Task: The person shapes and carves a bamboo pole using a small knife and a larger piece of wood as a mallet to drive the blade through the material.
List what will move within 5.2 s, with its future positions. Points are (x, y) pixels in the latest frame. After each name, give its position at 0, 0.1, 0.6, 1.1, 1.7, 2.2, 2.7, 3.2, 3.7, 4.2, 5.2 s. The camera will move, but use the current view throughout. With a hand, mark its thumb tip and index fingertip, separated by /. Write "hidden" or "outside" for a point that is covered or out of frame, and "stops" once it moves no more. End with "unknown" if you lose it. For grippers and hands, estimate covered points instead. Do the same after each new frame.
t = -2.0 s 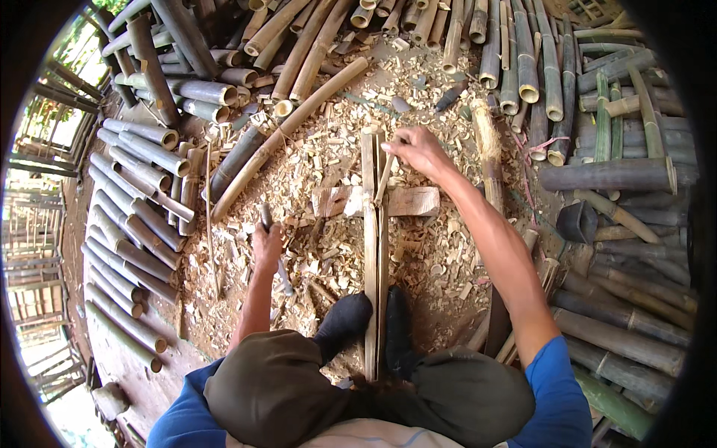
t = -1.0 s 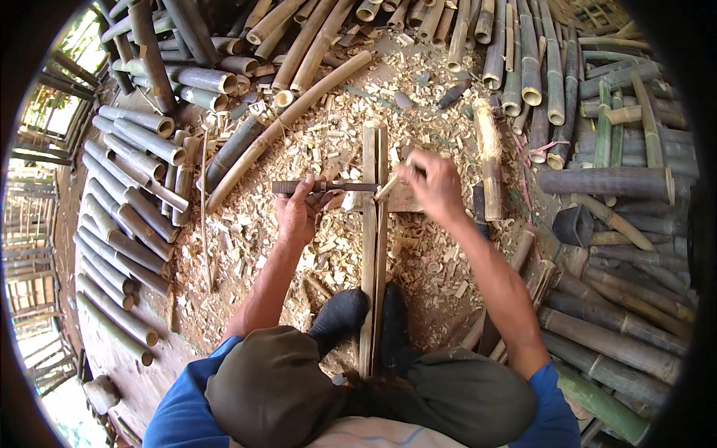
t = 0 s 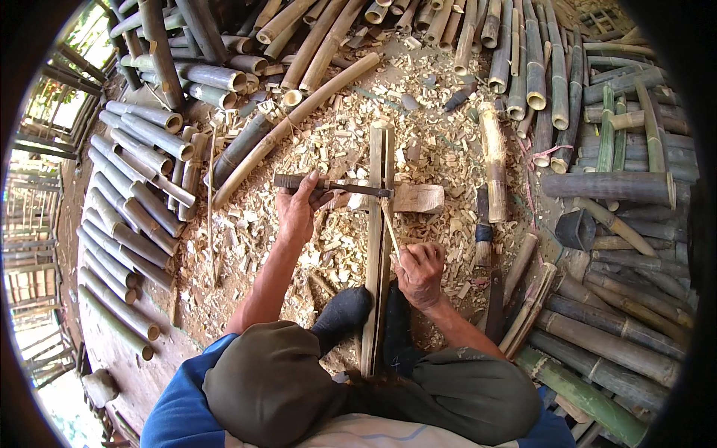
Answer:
dark narrow chisel: (332, 186) (332, 186) (330, 187) (326, 186) (235, 252) (246, 250) stops
thin bamboo strip: (391, 230) (391, 229) (405, 186) (419, 223) (518, 236) (559, 166) hidden hidden hidden hidden hidden
curved knife with wooden handle: (483, 227) (483, 227) (483, 227) (483, 227) (483, 227) (483, 227) (483, 227) (483, 228) (480, 240) (410, 269) (411, 263)
small bamboo sliver: hidden hidden hidden hidden hidden (431, 344) (411, 310) hidden hidden hidden hidden
left hand: (311, 174)/(314, 174) (312, 173)/(314, 174) (310, 179)/(311, 182) (306, 173)/(306, 177) (222, 233)/(203, 237) (446, 332)/(450, 341) (401, 314)/(396, 310) (353, 191)/(356, 210) (377, 263)/(369, 248) (387, 286)/(381, 273) (391, 283)/(379, 269)
right hand: (396, 258)/(403, 253) (395, 256)/(403, 251) (430, 163)/(430, 174) (444, 221)/(445, 230) (563, 186)/(549, 187) (619, 128)/(602, 124) (571, 151)/(569, 135) (484, 227)/(494, 233) (480, 242)/(474, 237) (403, 281)/(408, 263) (402, 272)/(404, 263)

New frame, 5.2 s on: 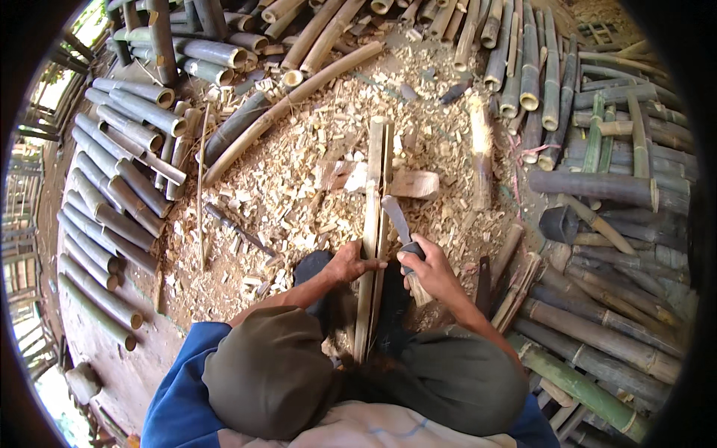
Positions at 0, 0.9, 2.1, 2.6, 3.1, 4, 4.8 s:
curved knife with wooden handle: (408, 246) (401, 242) (400, 237) (399, 194) (413, 177) (424, 214) (388, 224)
left hand: (383, 267)/(371, 254) (378, 262)/(374, 237) (382, 263)/(370, 239) (378, 264)/(370, 236) (382, 266)/(369, 243) (384, 268)/(372, 235) (382, 265)/(356, 241)
right hand: (399, 255)/(400, 246) (395, 249)/(391, 236) (402, 236)/(391, 223) (401, 194)/(390, 183) (416, 170)/(401, 162) (417, 216)/(414, 199) (384, 237)/(397, 201)

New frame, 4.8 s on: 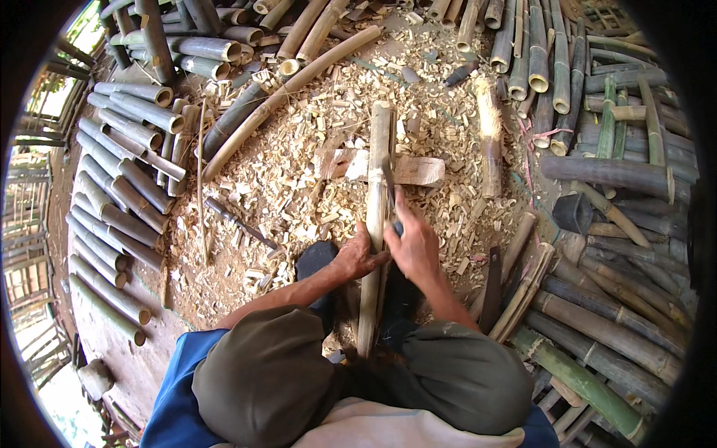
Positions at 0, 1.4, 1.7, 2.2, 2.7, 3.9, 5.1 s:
curved knife with wooden handle: (393, 213) (406, 229) (410, 166) (415, 231) (410, 225) (399, 172) (395, 210)
left hand: (388, 256)/(362, 230) (386, 257)/(378, 216) (391, 257)/(380, 211) (389, 260)/(373, 225) (391, 255)/(360, 234) (385, 258)/(357, 233) (380, 255)/(378, 238)
right hand: (388, 227)/(402, 189) (409, 221)/(397, 206) (411, 151)/(399, 145) (410, 225)/(406, 207) (407, 217)/(399, 207) (391, 160)/(394, 159) (385, 208)/(391, 198)

